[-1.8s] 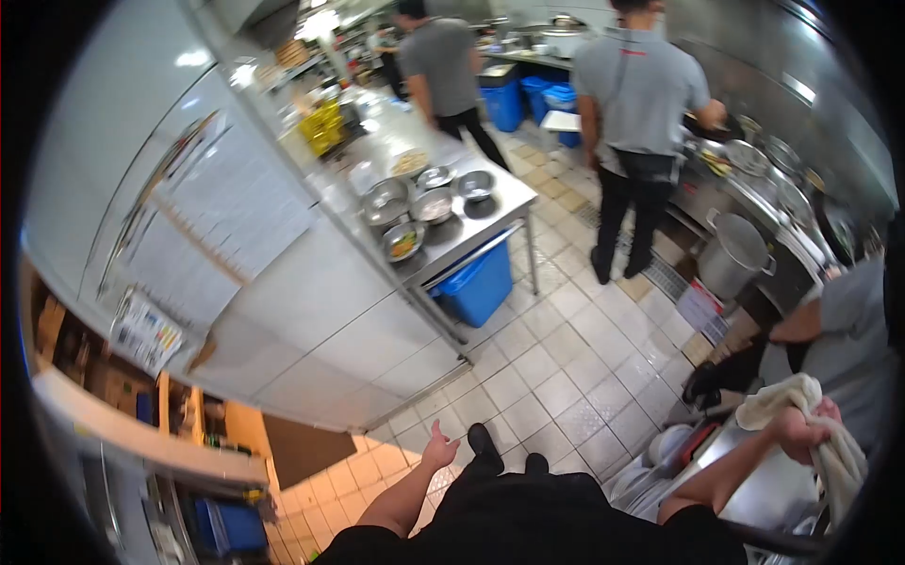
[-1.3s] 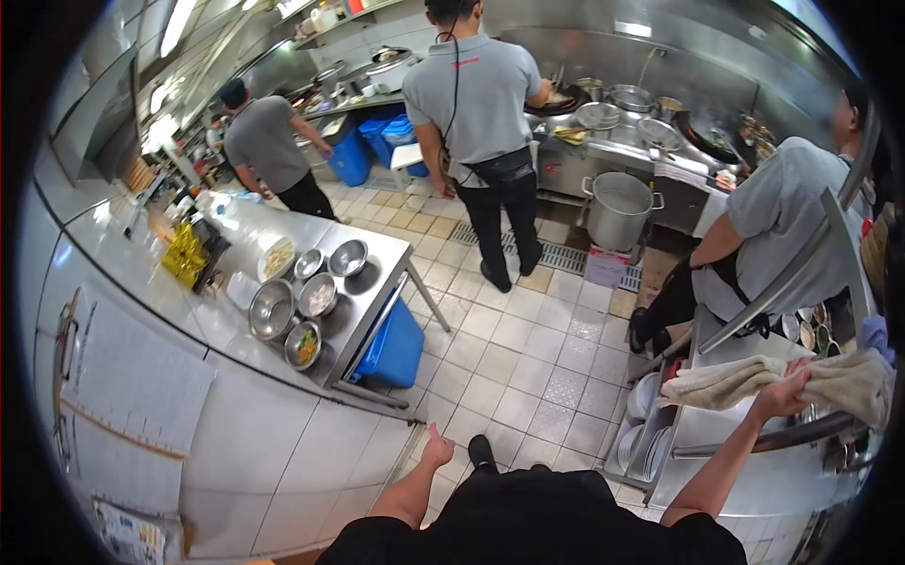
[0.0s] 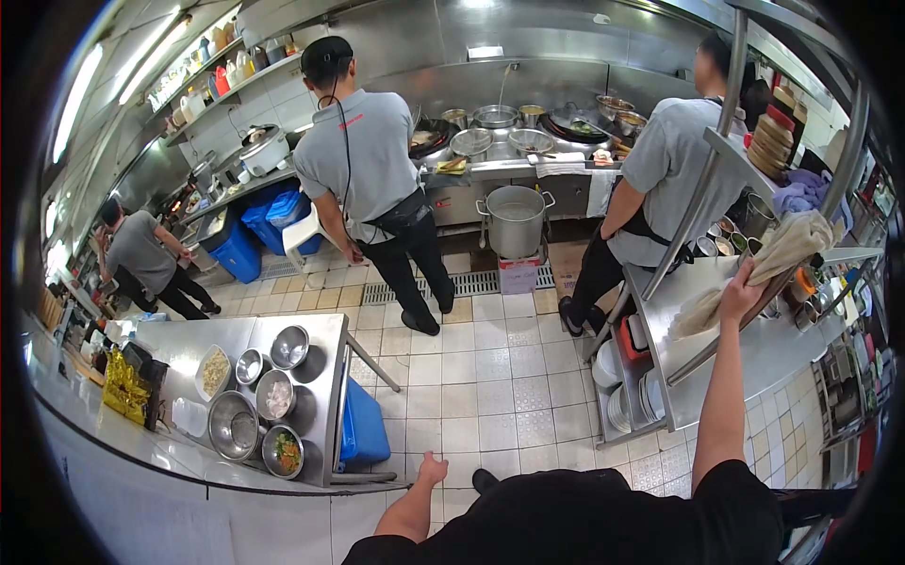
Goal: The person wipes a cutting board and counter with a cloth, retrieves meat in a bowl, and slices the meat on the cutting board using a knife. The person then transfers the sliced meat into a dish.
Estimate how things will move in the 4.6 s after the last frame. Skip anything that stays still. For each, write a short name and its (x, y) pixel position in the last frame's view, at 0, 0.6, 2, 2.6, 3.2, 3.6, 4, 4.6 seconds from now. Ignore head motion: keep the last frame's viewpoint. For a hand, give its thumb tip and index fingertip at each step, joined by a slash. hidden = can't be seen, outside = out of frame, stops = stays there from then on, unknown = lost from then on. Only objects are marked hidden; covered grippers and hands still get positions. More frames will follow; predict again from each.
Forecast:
left hand: (446, 462)/(428, 452) (506, 476)/(494, 461) (469, 471)/(463, 475) (455, 494)/(450, 492) (523, 483)/(515, 486) (533, 490)/(525, 492) (526, 487)/(519, 490) (490, 497)/(488, 499)
right hand: (748, 259)/(763, 255) (725, 266)/(740, 253) (750, 262)/(766, 259) (749, 261)/(765, 257) (728, 271)/(745, 265) (724, 270)/(742, 262) (727, 266)/(748, 257) (733, 267)/(746, 262)

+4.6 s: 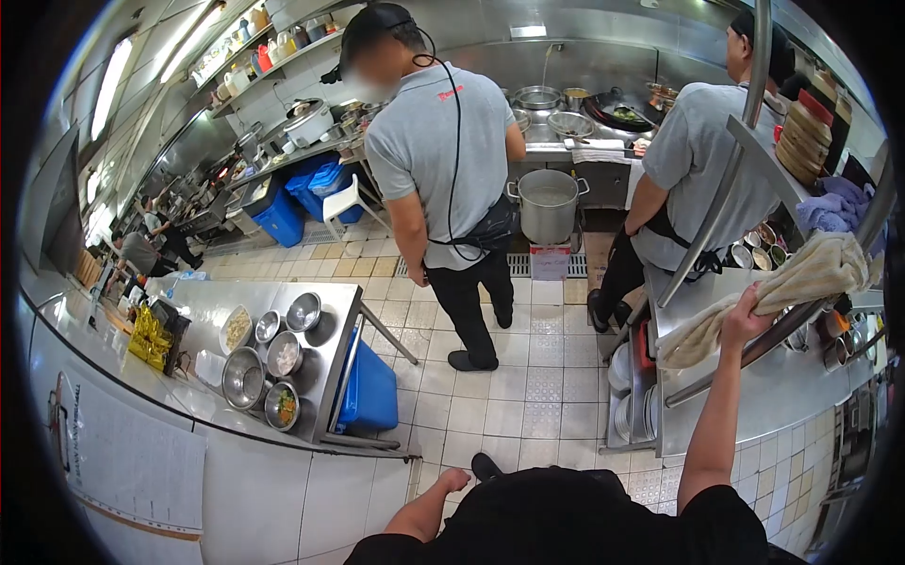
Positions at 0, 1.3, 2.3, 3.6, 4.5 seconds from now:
beige towel: (766, 297) (718, 314) hidden hidden (741, 306)
medium steel bowl: (303, 312) (303, 312) (303, 312) (293, 322) (400, 291)
block of fried pork belly: (535, 95) (535, 95) (247, 380) (287, 316) (388, 285)
left hand: (468, 482)/(467, 483) (465, 484)/(463, 489) (241, 388)/(248, 411) (242, 397)/(239, 401) (271, 351)/(270, 353)
right hand: (751, 287)/(769, 284) (672, 322)/(679, 318) (339, 322)/(348, 326) (301, 303)/(302, 298) (412, 289)/(415, 282)

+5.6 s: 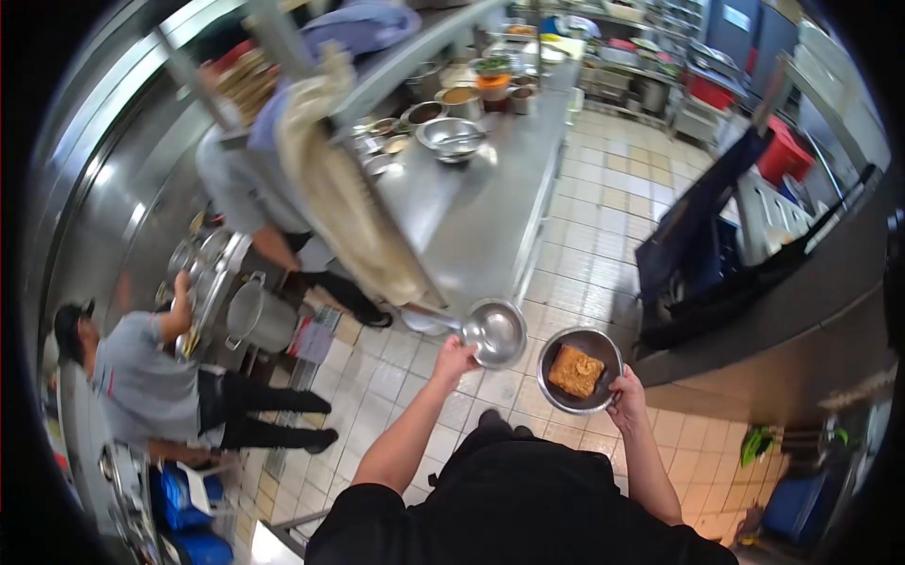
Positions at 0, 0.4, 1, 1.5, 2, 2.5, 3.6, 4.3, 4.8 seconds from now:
medium steel bowl: (580, 370) (646, 293) (669, 184) (679, 129) (633, 73) (567, 48) (536, 67) stops
small steel bowl: (493, 333) (533, 221) (595, 123) (576, 69) (538, 67) (538, 67) hidden hidden hidden
block of fried pork belly: (575, 371) (646, 279) (671, 161) (676, 111) (631, 62) (570, 41) (560, 32) (554, 46) (566, 42)
left hand: (475, 343)/(469, 341) (523, 235)/(518, 240) (588, 133)/(589, 139) (577, 79)/(578, 84) (551, 71)/(552, 83) (575, 60)/(575, 62) (556, 60)/(553, 68) (567, 54)/(556, 53) (571, 51)/(572, 55)
right hand: (612, 383)/(613, 370) (672, 301)/(671, 289) (691, 178)/(690, 173) (692, 124)/(693, 123) (644, 68)/(647, 68) (575, 40)/(578, 38) (575, 38)/(573, 39) (560, 44)/(554, 47) (574, 46)/(566, 41)

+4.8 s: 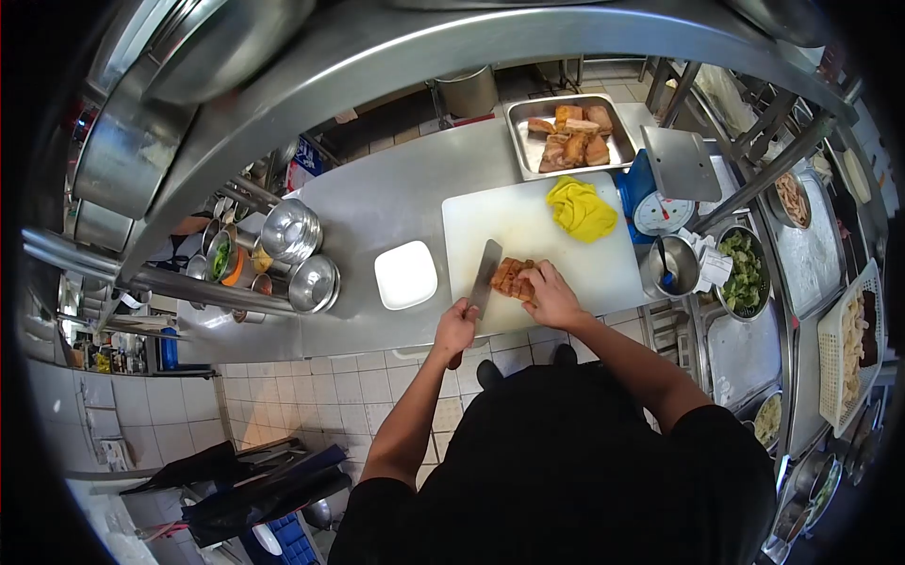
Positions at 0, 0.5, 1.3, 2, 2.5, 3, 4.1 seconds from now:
cleaver with reddish handle: (482, 282) (475, 288) (502, 269) (505, 284) (504, 288) (497, 321) (519, 291)
left hand: (475, 309)/(474, 313) (465, 321)/(460, 311) (490, 304)/(482, 297) (488, 325)/(483, 314) (485, 330)/(484, 316) (478, 366)/(472, 355) (507, 335)/(502, 321)
right hand: (531, 301)/(528, 273) (543, 278)/(553, 248) (516, 292)/(522, 275) (518, 298)/(523, 278) (515, 295)/(525, 272) (547, 298)/(553, 283) (542, 303)/(537, 284)

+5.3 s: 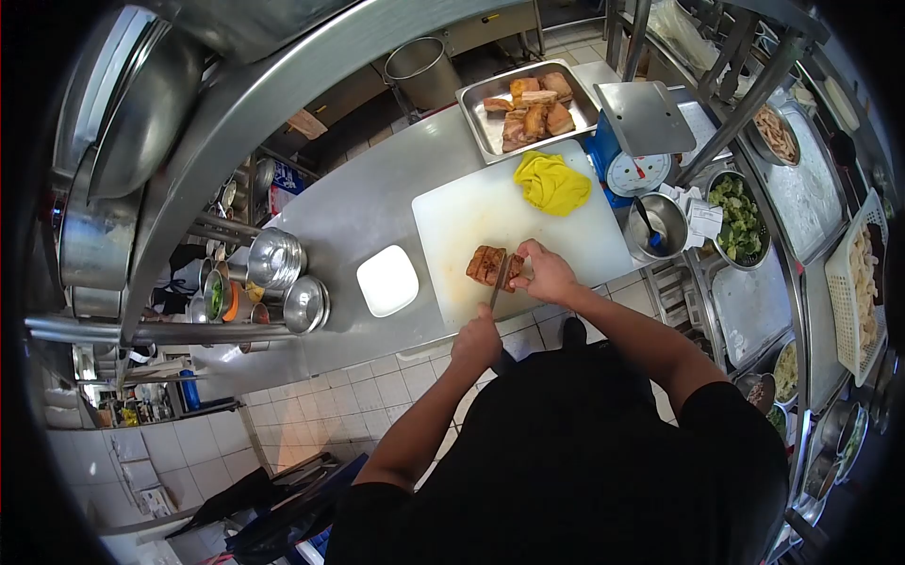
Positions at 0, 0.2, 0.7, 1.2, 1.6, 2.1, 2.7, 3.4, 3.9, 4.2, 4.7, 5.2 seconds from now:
cleaver with reddish handle: (498, 285) (503, 268) (476, 339) (493, 269) (493, 272) (465, 330) (461, 271) (471, 254) (498, 274) (495, 291) (485, 283) (491, 275)
small cut piece of pork: hidden hidden hidden hidden hidden hidden hidden hidden (508, 259) (519, 261) (519, 269) (525, 272)
left hand: (488, 326)/(484, 312) (492, 319)/(488, 306) (464, 377)/(456, 356) (482, 311)/(477, 300) (475, 323)/(472, 310) (459, 364)/(451, 358) (471, 309)/(463, 299) (470, 300)/(462, 292) (501, 317)/(494, 308) (496, 342)/(487, 330) (480, 324)/(478, 315) (486, 318)/(486, 311)
right hand: (516, 283)/(525, 253) (515, 283)/(527, 249) (514, 282)/(516, 258) (516, 293)/(508, 272) (510, 299)/(502, 270) (508, 280)/(451, 270) (469, 268)/(501, 228) (508, 264)/(512, 239) (512, 263)/(517, 242) (534, 266)/(534, 241) (522, 275)/(524, 238) (558, 201)/(558, 185)

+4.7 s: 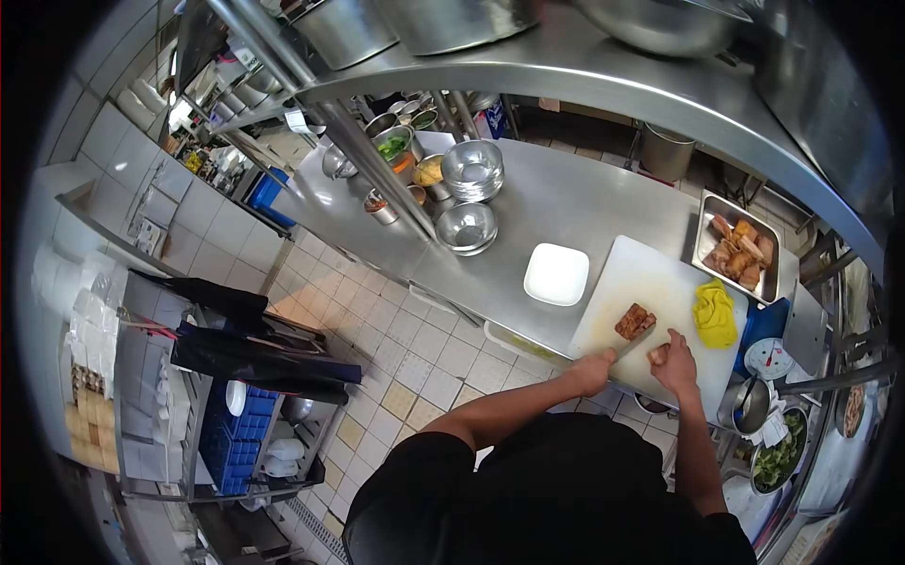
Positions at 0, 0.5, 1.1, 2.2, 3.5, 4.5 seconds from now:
cleaver with reddish handle: (631, 343) (636, 342) (663, 344) (661, 371) (665, 349) (632, 309)
small cut piece of pork: (658, 355) (660, 361) (665, 364) (667, 358) (667, 354) (693, 371)
left hand: (601, 369)/(604, 361) (606, 367)/(608, 362) (633, 375)/(634, 364) (634, 399)/(635, 386) (635, 374)/(635, 365) (618, 338)/(609, 331)
right hand: (654, 360)/(675, 337) (711, 332)/(719, 321) (668, 382)/(682, 364) (674, 376)/(674, 370) (666, 359)/(669, 354) (644, 350)/(669, 316)

